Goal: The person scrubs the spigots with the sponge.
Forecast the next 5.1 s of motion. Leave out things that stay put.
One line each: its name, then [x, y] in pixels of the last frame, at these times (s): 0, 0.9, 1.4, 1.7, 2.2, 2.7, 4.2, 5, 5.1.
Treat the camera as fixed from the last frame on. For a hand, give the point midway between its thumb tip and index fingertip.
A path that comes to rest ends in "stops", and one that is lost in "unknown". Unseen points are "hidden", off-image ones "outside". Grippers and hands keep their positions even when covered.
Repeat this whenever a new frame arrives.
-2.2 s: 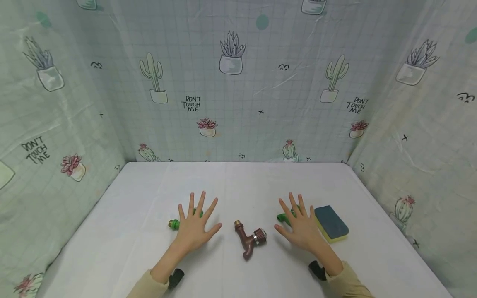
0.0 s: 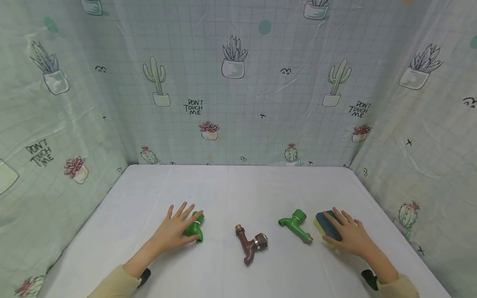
green plastic spigot: [193, 228] [194, 229] [192, 229] [192, 226] [202, 217] [208, 213] [233, 212] [242, 226] [239, 228]
blue and yellow sponge: [329, 227] [330, 227] [329, 226] [329, 225] [331, 221] [326, 213] [271, 213] [265, 217] [263, 218]
left hand: [199, 225] [199, 226] [199, 226] [199, 223] [203, 217] [210, 214] [229, 207] [238, 211] [238, 211]
right hand: [324, 226] [323, 230] [324, 229] [326, 228] [328, 224] [322, 218] [268, 221] [261, 227] [260, 229]

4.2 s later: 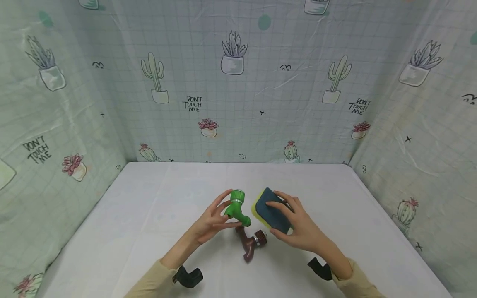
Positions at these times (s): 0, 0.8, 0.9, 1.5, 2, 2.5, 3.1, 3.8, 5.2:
green plastic spigot: [236, 210] [243, 226] [241, 228] [245, 236] [246, 230] [247, 227] [250, 220] [246, 222] [246, 219]
blue and yellow sponge: [272, 210] [266, 215] [264, 216] [260, 219] [263, 220] [265, 218] [273, 204] [266, 218] [265, 216]
left hand: [229, 204] [238, 208] [238, 208] [238, 210] [237, 210] [239, 215] [233, 210] stops
right hand: [268, 218] [261, 225] [260, 226] [256, 230] [258, 229] [261, 227] [269, 211] [262, 227] [258, 227]

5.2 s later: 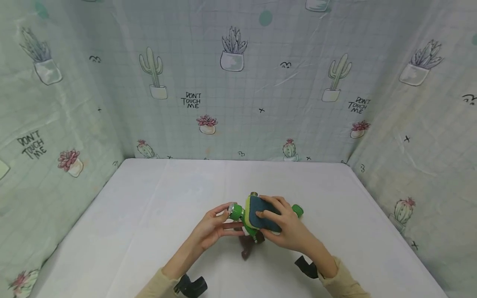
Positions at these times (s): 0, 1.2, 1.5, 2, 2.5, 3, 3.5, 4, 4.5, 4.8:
blue and yellow sponge: [264, 214] [265, 197] [267, 196] [262, 206] [263, 207] [267, 207] [272, 200] [272, 197] [266, 207] [266, 206]
left hand: [233, 208] [233, 208] [232, 205] [227, 199] [230, 206] [234, 211] [236, 217] stops
right hand: [257, 225] [257, 206] [261, 204] [255, 215] [256, 216] [260, 216] [265, 208] [267, 205] [262, 214] [263, 214]

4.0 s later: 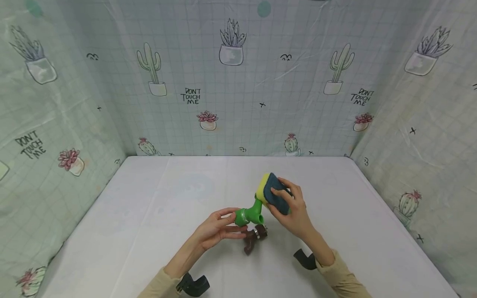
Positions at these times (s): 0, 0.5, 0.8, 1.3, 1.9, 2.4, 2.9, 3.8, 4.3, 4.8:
green plastic spigot: [253, 214] [249, 212] [250, 213] [248, 221] [248, 223] [243, 208] [243, 215] [246, 219] [241, 207] [242, 214]
blue and yellow sponge: [274, 194] [267, 204] [268, 203] [264, 206] [263, 209] [265, 214] [264, 206] [264, 208] [267, 213] [269, 215]
right hand: [268, 201] [264, 211] [264, 211] [258, 214] [257, 216] [257, 223] [257, 212] [257, 215] [258, 222] [259, 225]

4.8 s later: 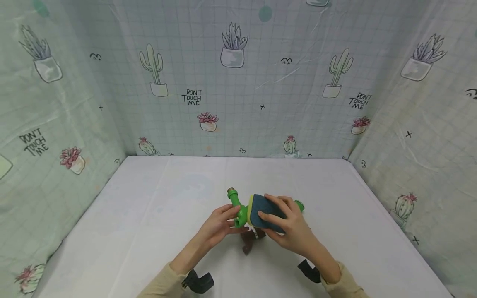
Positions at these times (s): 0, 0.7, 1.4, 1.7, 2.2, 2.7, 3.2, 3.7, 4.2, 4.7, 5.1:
green plastic spigot: [241, 213] [243, 213] [243, 213] [242, 215] [245, 223] [245, 226] [244, 225] [243, 224] [246, 226] stops
blue and yellow sponge: [268, 214] [275, 209] [275, 210] [274, 209] [277, 203] [269, 206] [264, 205] [263, 201] [266, 198] [265, 204] [263, 206]
left hand: [240, 207] [239, 210] [238, 210] [238, 211] [239, 215] [242, 219] stops
right hand: [258, 224] [266, 219] [267, 219] [267, 217] [270, 213] [264, 219] [259, 219] [259, 213] [261, 211] [261, 217] [262, 218]

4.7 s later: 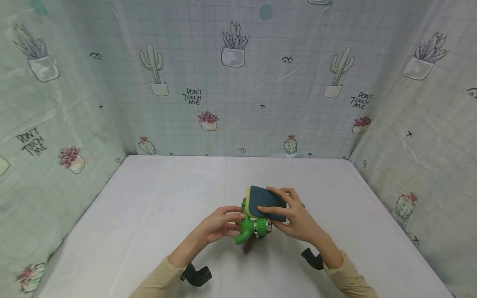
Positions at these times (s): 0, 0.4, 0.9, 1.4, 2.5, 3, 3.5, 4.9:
green plastic spigot: [248, 226] [248, 227] [245, 225] [243, 215] [238, 212] [239, 216] [246, 224] [241, 214]
left hand: [245, 216] [245, 217] [242, 214] [237, 205] [230, 202] [234, 207] [242, 214] [235, 204]

